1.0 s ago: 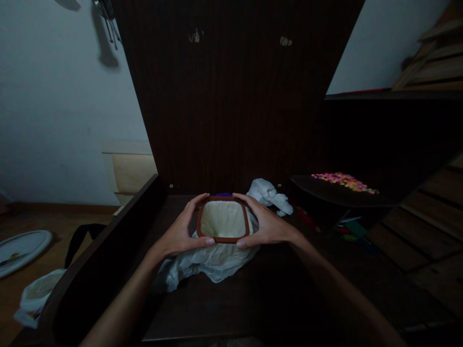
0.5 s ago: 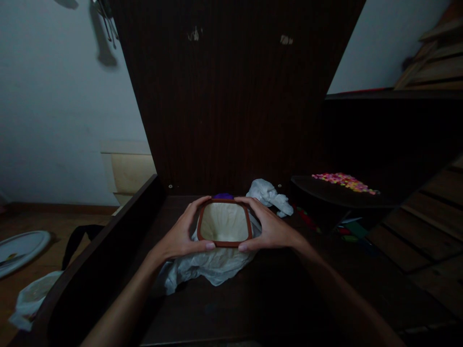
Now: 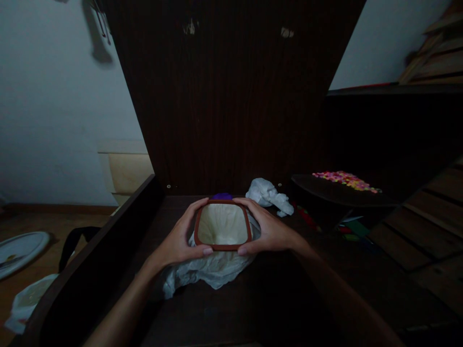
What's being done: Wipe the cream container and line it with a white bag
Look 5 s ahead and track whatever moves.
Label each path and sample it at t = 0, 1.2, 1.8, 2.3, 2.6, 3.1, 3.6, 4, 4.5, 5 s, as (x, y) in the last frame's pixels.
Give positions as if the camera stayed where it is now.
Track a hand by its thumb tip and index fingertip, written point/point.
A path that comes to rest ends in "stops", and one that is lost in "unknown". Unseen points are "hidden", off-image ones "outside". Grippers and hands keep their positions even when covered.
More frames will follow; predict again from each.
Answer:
brown square rim ring: (223, 225) (224, 225) (224, 212) (227, 206) (227, 213) (224, 223) (224, 225) (223, 224) (224, 225) (218, 221)
left hand: (213, 251)/(209, 202) (215, 249)/(207, 200) (204, 231)/(200, 193) (207, 229)/(205, 223) (209, 235)/(207, 235) (205, 243)/(205, 242) (205, 242)/(205, 242) (214, 236)/(210, 202) (214, 237)/(210, 201) (191, 207)/(187, 198)
right hand: (237, 256)/(231, 201) (240, 253)/(233, 197) (257, 238)/(239, 179) (256, 190)/(243, 191) (253, 196)/(238, 197) (246, 209)/(237, 203) (246, 210)/(236, 204) (238, 230)/(234, 199) (239, 241)/(233, 201) (240, 253)/(242, 207)

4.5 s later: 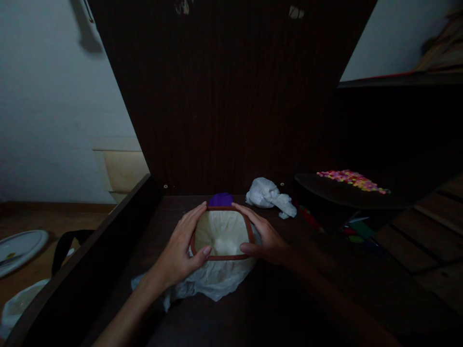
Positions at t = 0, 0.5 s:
left hand: (211, 246)/(208, 207) (187, 212)/(182, 202)
right hand: (240, 251)/(233, 204) (241, 263)/(242, 212)

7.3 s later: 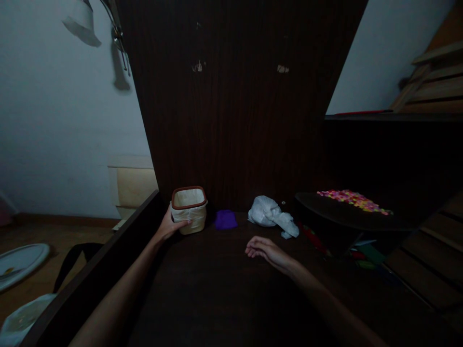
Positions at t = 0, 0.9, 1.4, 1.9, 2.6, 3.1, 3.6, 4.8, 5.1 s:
left hand: (191, 220)/(182, 201) (193, 229)/(192, 216) (221, 275)/(225, 251) stops
right hand: (250, 243)/(249, 248) (247, 251)/(242, 244) (233, 278)/(227, 253) (234, 272)/(228, 251) (235, 272)/(230, 251) (235, 272)/(231, 252) (235, 272)/(230, 252) (236, 269)/(232, 251) (254, 238)/(248, 234)

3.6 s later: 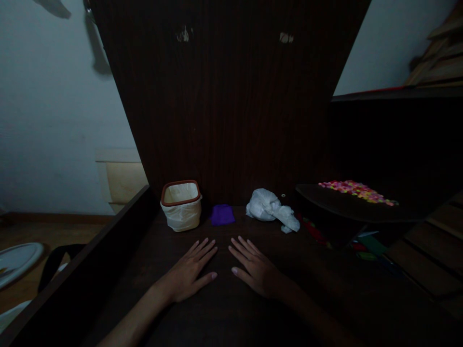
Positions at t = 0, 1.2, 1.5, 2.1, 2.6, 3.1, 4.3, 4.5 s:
knotted white plastic bag: (269, 207) (269, 207) (269, 207) (266, 207) (268, 211) (247, 237) (228, 270) (228, 271)
right hand: (232, 271)/(227, 249) (234, 268)/(229, 248) (252, 234)/(246, 229) (265, 213)/(263, 210) (274, 202)/(272, 201) (251, 211)/(249, 199) (229, 253)/(221, 228) (235, 249)/(222, 221)

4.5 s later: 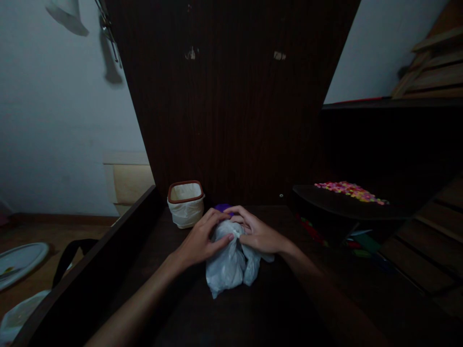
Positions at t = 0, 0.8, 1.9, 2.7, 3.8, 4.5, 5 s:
knotted white plastic bag: (229, 258) (223, 242) (222, 239) (224, 238) (222, 237) (222, 236) (223, 241)
left hand: (231, 235)/(232, 222) (223, 207)/(223, 209) (219, 203)/(215, 209) (220, 208)/(213, 213) (216, 206)/(210, 210) (219, 207)/(217, 201) (221, 212)/(220, 200)
right hand: (236, 240)/(224, 215) (231, 208)/(230, 204) (229, 213)/(237, 209) (230, 214)/(241, 211) (223, 208)/(228, 210) stops

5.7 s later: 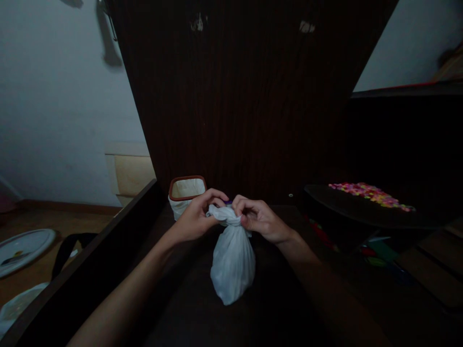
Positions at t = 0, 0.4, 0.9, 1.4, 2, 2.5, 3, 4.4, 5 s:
knotted white plastic bag: (232, 255) (236, 237) (231, 233) (233, 242) (230, 234) (237, 239) (241, 246) (254, 228) (258, 249)
left hand: (229, 215)/(228, 201) (219, 208)/(221, 193) (224, 209)/(220, 193) (222, 214)/(230, 198) (220, 206)/(222, 190) (223, 210)/(224, 193) (227, 214)/(230, 217) (258, 244)/(255, 226) (259, 231)/(268, 228)
right hand: (239, 219)/(240, 222) (234, 202)/(237, 206) (236, 206)/(234, 211) (249, 194)/(250, 195) (232, 213)/(230, 193) (263, 190)/(267, 193) (269, 186)/(272, 178) (292, 154)/(291, 153) (269, 228)/(260, 218)

